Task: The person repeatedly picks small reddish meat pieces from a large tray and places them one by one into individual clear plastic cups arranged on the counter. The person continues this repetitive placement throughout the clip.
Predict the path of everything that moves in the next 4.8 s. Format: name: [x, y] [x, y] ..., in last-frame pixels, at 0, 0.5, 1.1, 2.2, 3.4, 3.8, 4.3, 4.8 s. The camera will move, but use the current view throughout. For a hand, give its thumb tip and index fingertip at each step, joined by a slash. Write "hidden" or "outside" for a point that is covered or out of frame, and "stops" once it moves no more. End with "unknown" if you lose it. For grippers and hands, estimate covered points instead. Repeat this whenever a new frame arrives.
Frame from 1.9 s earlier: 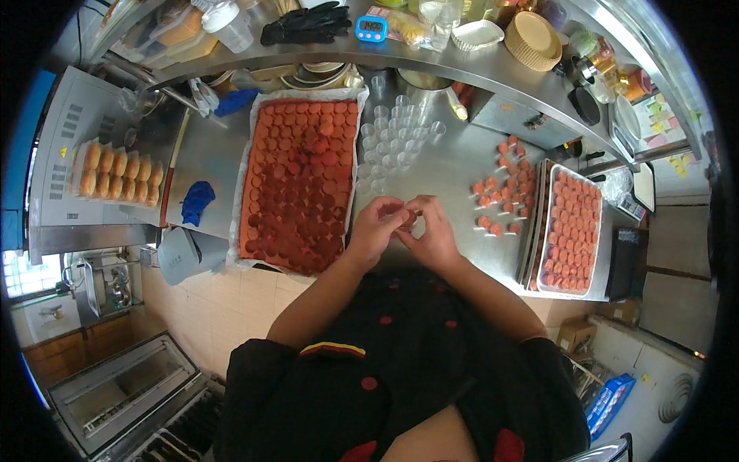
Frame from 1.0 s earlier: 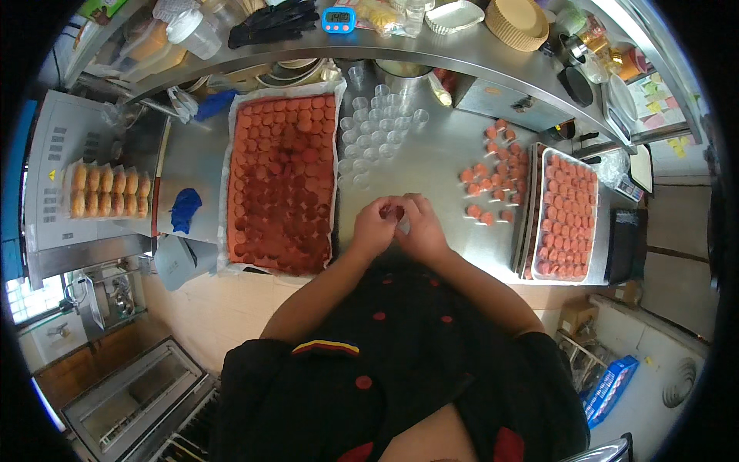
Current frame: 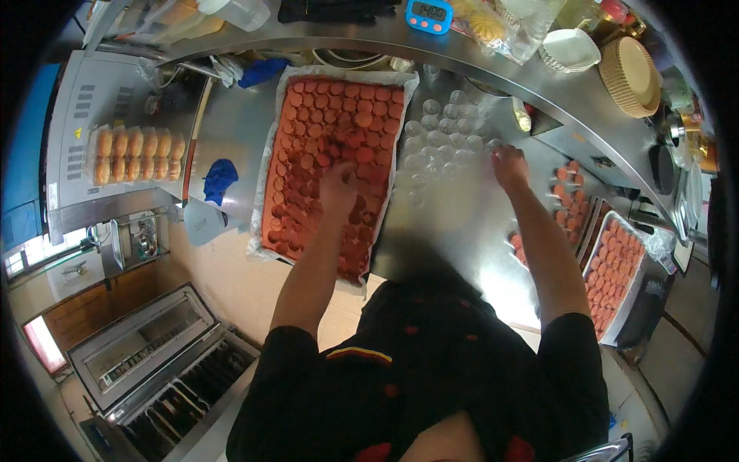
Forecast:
clear plastic cup: [494, 149] [479, 240] [446, 285] [441, 282] [533, 250] stops
round reddish piece: hidden [355, 168] [436, 267] [434, 263] [534, 247] stops
clear plastic cup: [416, 198] [416, 198] [416, 198] [416, 198] [416, 198] [416, 198] [429, 211] [442, 261]
round reddish piece: hidden hidden hidden hidden hidden hidden [349, 205] [429, 264]
left hand: [352, 177]/[350, 165] [360, 173]/[358, 162] [435, 268]/[438, 253] [442, 251]/[443, 239] [408, 240]/[409, 238] [358, 187]/[350, 179] [363, 206]/[354, 196] [431, 264]/[433, 241]
right hand: [493, 161]/[494, 150] [467, 243]/[481, 226] [428, 267]/[449, 239] [436, 276]/[437, 253] [527, 249]/[546, 242] [480, 234]/[484, 213] [431, 221]/[430, 213] [424, 261]/[442, 230]

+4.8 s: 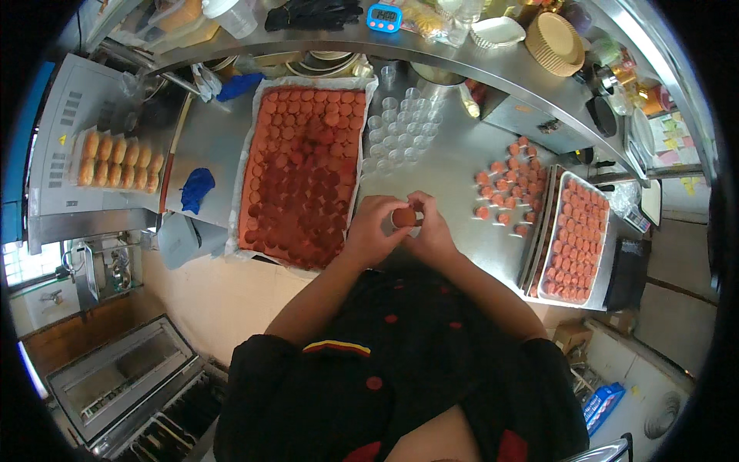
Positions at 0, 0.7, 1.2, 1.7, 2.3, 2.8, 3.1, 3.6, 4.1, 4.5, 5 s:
clear plastic cup: [415, 221] [402, 234] [409, 235] [462, 236] [491, 231] stops
round reddish piece: [403, 217] [394, 222] [403, 222] [463, 235] [493, 230] stops
clear plastic cup: hidden hidden hidden hidden [384, 192] [402, 212] [407, 213] [415, 225] [412, 230] stops
round reddish piece: hidden hidden hidden hidden [333, 197] [333, 204] [379, 203] [403, 218] [403, 220] [399, 221] [407, 221]
left hand: [404, 228]/[403, 204] [408, 223]/[406, 208] [410, 219]/[414, 214] [379, 201]/[375, 198] [345, 198]/[333, 193] [339, 209]/[334, 196] [385, 215]/[378, 190] [407, 231]/[405, 210] [404, 224]/[402, 209] [403, 218]/[403, 210] [406, 217]/[401, 204]
right hand: [398, 231]/[411, 198] [396, 240]/[395, 215] [405, 238]/[404, 212] [457, 245]/[461, 227] [394, 201]/[387, 190] [401, 218]/[402, 208] [401, 225]/[412, 193] [399, 233]/[411, 201] [400, 236]/[402, 208] [403, 237]/[398, 210] [410, 237]/[405, 212]

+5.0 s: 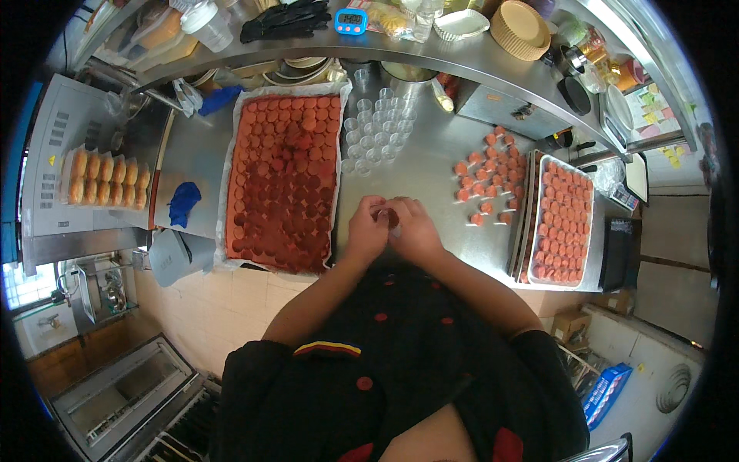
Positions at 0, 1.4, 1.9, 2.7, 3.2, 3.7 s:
clear plastic cup: [391, 225] [467, 209] stops
round reddish piece: [388, 216] [468, 207] stops
clear plastic cup: [363, 167] [384, 186] [380, 204] [389, 216] [385, 224] [392, 228]
round reddish piece: hidden [329, 182] [328, 206] [375, 212] [374, 217] [385, 217]
left hand: [386, 212]/[381, 200] [333, 185]/[324, 173] [333, 207]/[325, 197] [376, 215]/[370, 195] [379, 213]/[378, 205] [388, 215]/[387, 207]
right hand: [391, 231]/[383, 205] [388, 194]/[384, 178] [374, 212]/[376, 193] [374, 225]/[378, 191] [378, 232]/[370, 206] [390, 233]/[389, 209]

